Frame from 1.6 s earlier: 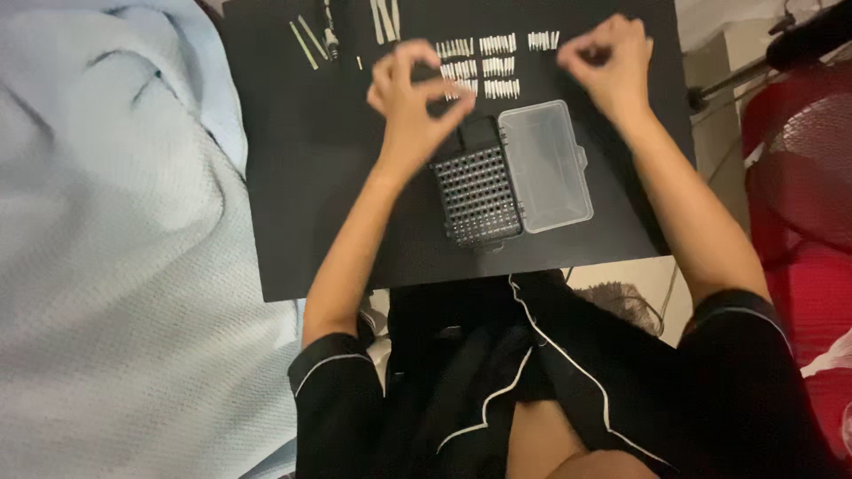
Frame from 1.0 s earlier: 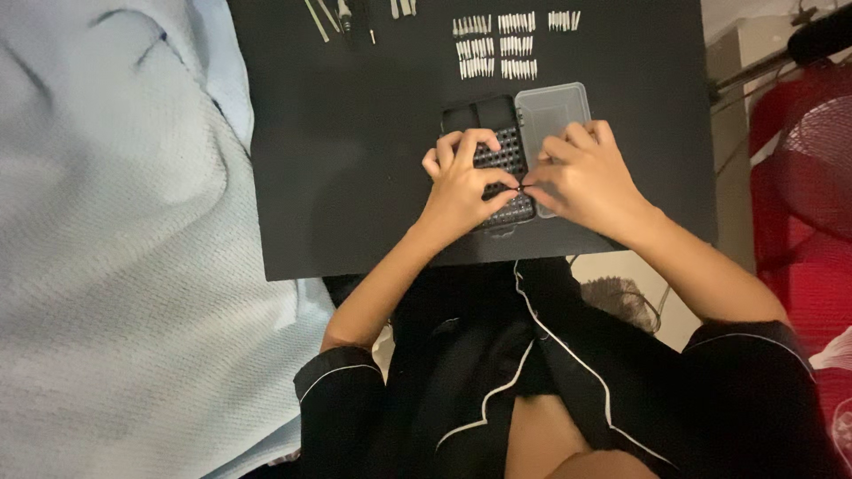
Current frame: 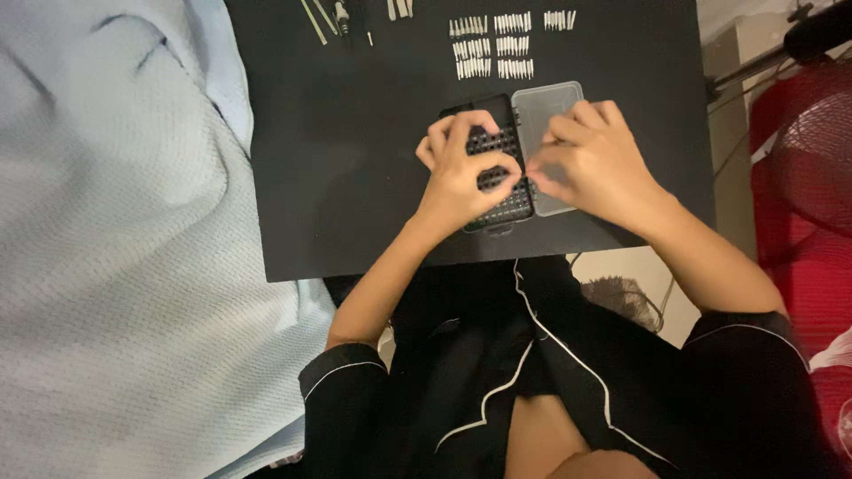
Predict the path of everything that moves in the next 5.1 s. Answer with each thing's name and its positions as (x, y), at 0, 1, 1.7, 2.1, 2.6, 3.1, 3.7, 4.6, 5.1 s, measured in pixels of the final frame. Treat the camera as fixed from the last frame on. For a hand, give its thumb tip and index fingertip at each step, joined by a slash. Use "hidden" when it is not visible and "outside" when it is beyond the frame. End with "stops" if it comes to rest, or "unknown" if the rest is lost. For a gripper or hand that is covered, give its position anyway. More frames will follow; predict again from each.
small silver screwdriver bit: (519, 174) (504, 141) (507, 146) (530, 124) (605, 2) outside outside (587, 5) (585, 29)
small silver screwdriver bit: (527, 174) (539, 142) (535, 142) (549, 125) (613, 2) outside outside (592, 7) (589, 29)
left hand: (516, 185)/(510, 182) (495, 144)/(486, 139) (497, 150)/(492, 143) (523, 135)/(517, 121) (595, 4)/outside outside outside (581, 5)/outside (573, 6)/outside
right hand: (538, 182)/(538, 166) (550, 139)/(552, 138) (548, 142)/(548, 138) (563, 125)/(565, 117) (621, 7)/(626, 1) outside (594, 8)/(601, 3) (592, 6)/(595, 1) (595, 19)/(597, 15)

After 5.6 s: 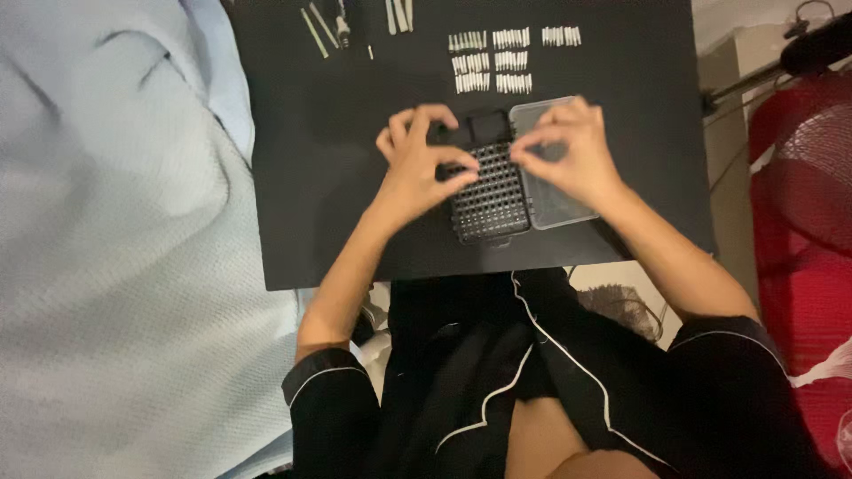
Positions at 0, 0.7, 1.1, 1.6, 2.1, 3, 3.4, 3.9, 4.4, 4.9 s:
small silver screwdriver bit: hidden hidden hidden hidden (462, 185) (478, 178) (504, 103) (547, 34) (545, 33) (549, 43)
small silver screwdriver bit: hidden hidden hidden hidden (505, 174) (517, 173) (547, 98) (552, 36) (551, 33) (553, 41)
left hand: (475, 186)/(469, 175) (462, 225)/(459, 219) (463, 226)/(458, 225) (463, 225)/(459, 222) (458, 193)/(451, 188) (465, 176)/(464, 172) (497, 113)/(491, 102) (544, 31)/(540, 25) (544, 30)/(539, 22) (544, 44)/(541, 38)
right hand: (514, 162)/(518, 151) (476, 226)/(475, 214) (477, 228)/(477, 217) (477, 225)/(478, 215) (514, 177)/(515, 167) (530, 168)/(529, 165) (559, 98)/(562, 94) (562, 44)/(563, 38) (560, 37)/(565, 33) (562, 52)/(565, 47)

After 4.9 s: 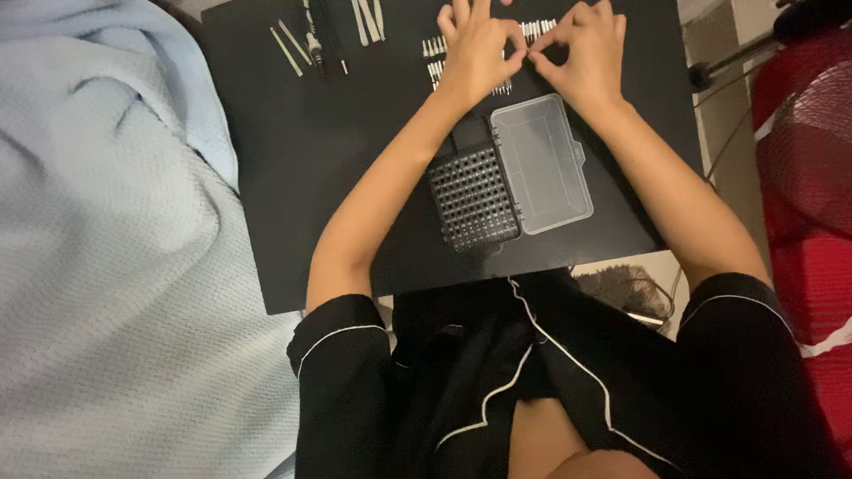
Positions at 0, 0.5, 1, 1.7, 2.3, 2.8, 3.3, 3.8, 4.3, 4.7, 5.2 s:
small silver screwdriver bit: (524, 53) (522, 55) (524, 57) (524, 58) (510, 86) stops
small silver screwdriver bit: (528, 52) (531, 51) (528, 56) (528, 58) (514, 85) stops
left hand: (521, 55)/(516, 49) (514, 57)/(510, 53) (520, 59)/(513, 54) (520, 57)/(515, 53) (476, 145)/(469, 143) (465, 243)/(461, 236) (468, 242)/(461, 237) (469, 249)/(462, 243) (467, 253)/(462, 248) stops
right hand: (540, 60)/(543, 55) (543, 62)/(546, 57) (537, 61)/(540, 54) (539, 62)/(541, 57) (526, 144)/(530, 134) (482, 241)/(480, 230) (481, 238)/(480, 228) (481, 244)/(480, 236) (482, 250)/(483, 241) stops

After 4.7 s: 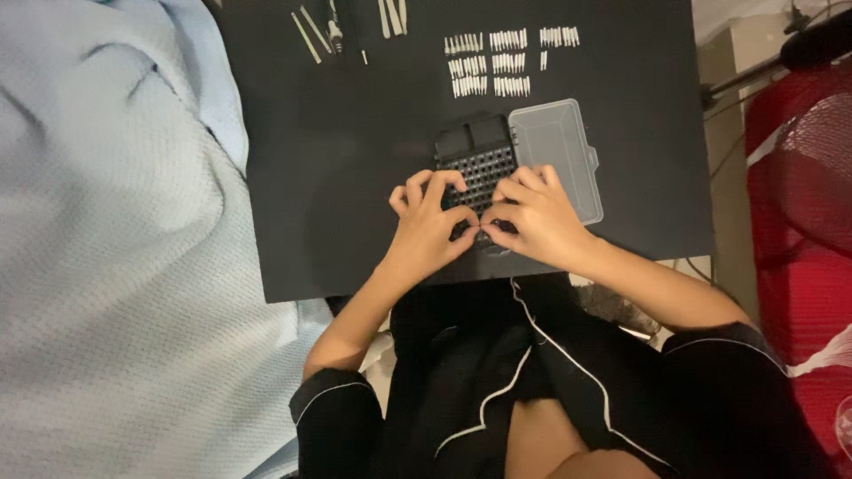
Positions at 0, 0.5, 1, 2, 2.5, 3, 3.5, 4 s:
small silver screwdriver bit: hidden hidden (481, 229) (490, 178) (499, 179) (518, 148) (563, 51) (557, 30)
small silver screwdriver bit: hidden hidden (486, 229) (525, 173) (530, 171) (546, 145) (566, 60) (564, 36)
left hand: (473, 236)/(468, 229) (475, 238)/(470, 232) (476, 235)/(472, 230) (481, 184)/(473, 179) (489, 186)/(483, 180) (516, 161)/(507, 156) (561, 54)/(554, 51) (556, 27)/(550, 23)
right hand: (489, 233)/(490, 224) (489, 235)/(491, 226) (493, 236)/(493, 228) (535, 170)/(538, 164) (541, 175)/(544, 165) (559, 147)/(564, 136) (583, 66)/(588, 54) (577, 35)/(582, 29)

